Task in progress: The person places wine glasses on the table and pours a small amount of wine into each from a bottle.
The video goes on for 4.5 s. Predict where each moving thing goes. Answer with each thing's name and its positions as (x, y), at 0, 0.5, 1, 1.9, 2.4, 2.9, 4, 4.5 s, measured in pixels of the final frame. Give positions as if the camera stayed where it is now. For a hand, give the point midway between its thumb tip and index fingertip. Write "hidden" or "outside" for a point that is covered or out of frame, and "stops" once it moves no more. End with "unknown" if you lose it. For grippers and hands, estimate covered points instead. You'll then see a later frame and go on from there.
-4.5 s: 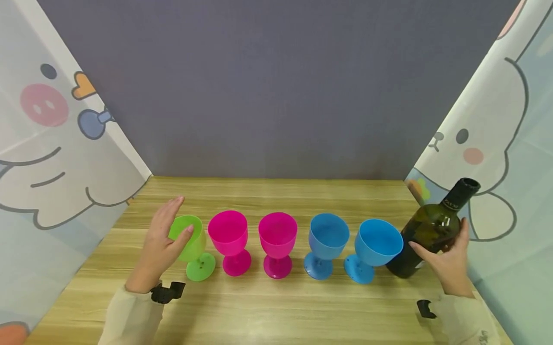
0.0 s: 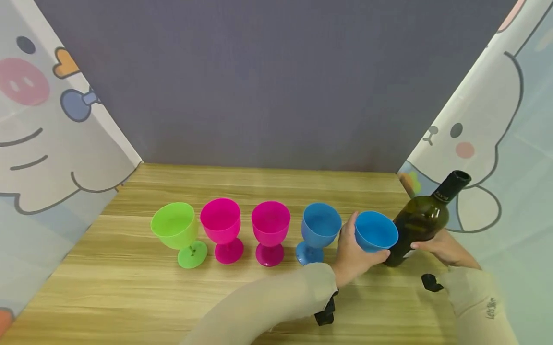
dark green wine bottle: hidden hidden (418, 223) (424, 225) (464, 232) (468, 234) (481, 245) (477, 243)

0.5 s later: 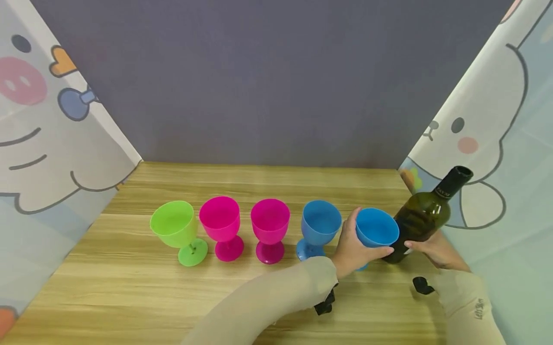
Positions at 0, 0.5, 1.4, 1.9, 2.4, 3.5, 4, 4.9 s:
dark green wine bottle: hidden (419, 220) (425, 222) (465, 229) (470, 231) (483, 242) (479, 240) (479, 238)

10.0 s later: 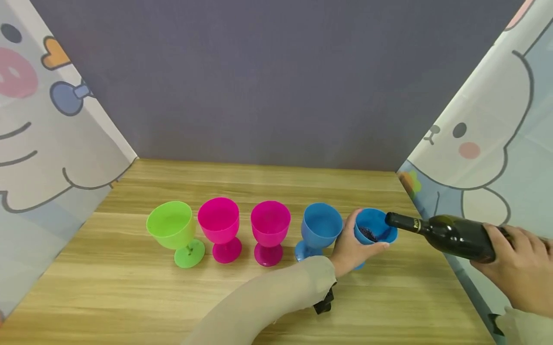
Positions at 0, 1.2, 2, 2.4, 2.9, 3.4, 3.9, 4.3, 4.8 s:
dark green wine bottle: (477, 241) (473, 241) (471, 242) (470, 242) (466, 242) (462, 238) (456, 234) (449, 230) (440, 223)
left hand: (379, 228) (379, 227) (373, 230) (371, 238) (371, 249) (364, 263) (354, 275) (342, 281) (323, 273)
right hand: (498, 239) (493, 240) (486, 241) (485, 242) (480, 241) (475, 239) (469, 234) (462, 229) (451, 223)

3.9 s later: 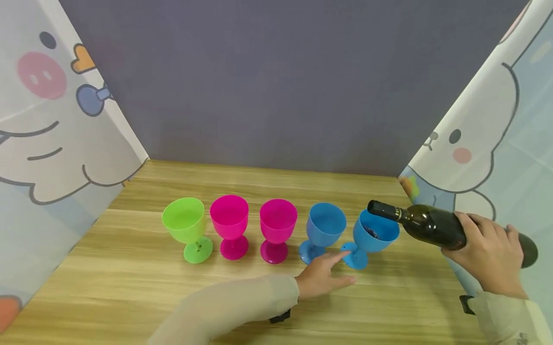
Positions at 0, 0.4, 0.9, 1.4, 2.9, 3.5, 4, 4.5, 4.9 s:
dark green wine bottle: (451, 230) (445, 227) (437, 220) (432, 216) (426, 212) (425, 214) (421, 213) stops
left hand: (355, 269) (344, 274) (326, 266) (320, 244) (325, 225) stops
right hand: (464, 230) (457, 226) (446, 220) (442, 215) (434, 210) (433, 211) (430, 209) stops

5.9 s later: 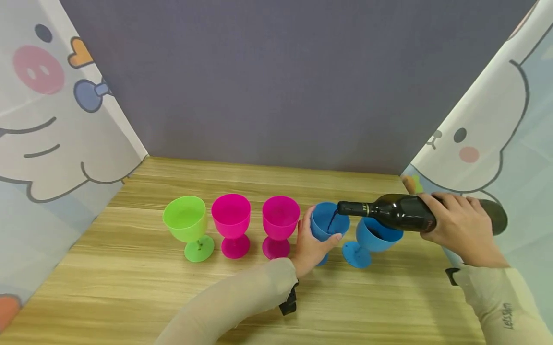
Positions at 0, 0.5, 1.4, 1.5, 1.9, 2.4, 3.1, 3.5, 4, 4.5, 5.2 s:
dark green wine bottle: (423, 213) (422, 213) (414, 210) stops
right hand: (433, 209) (432, 209) (423, 206) stops

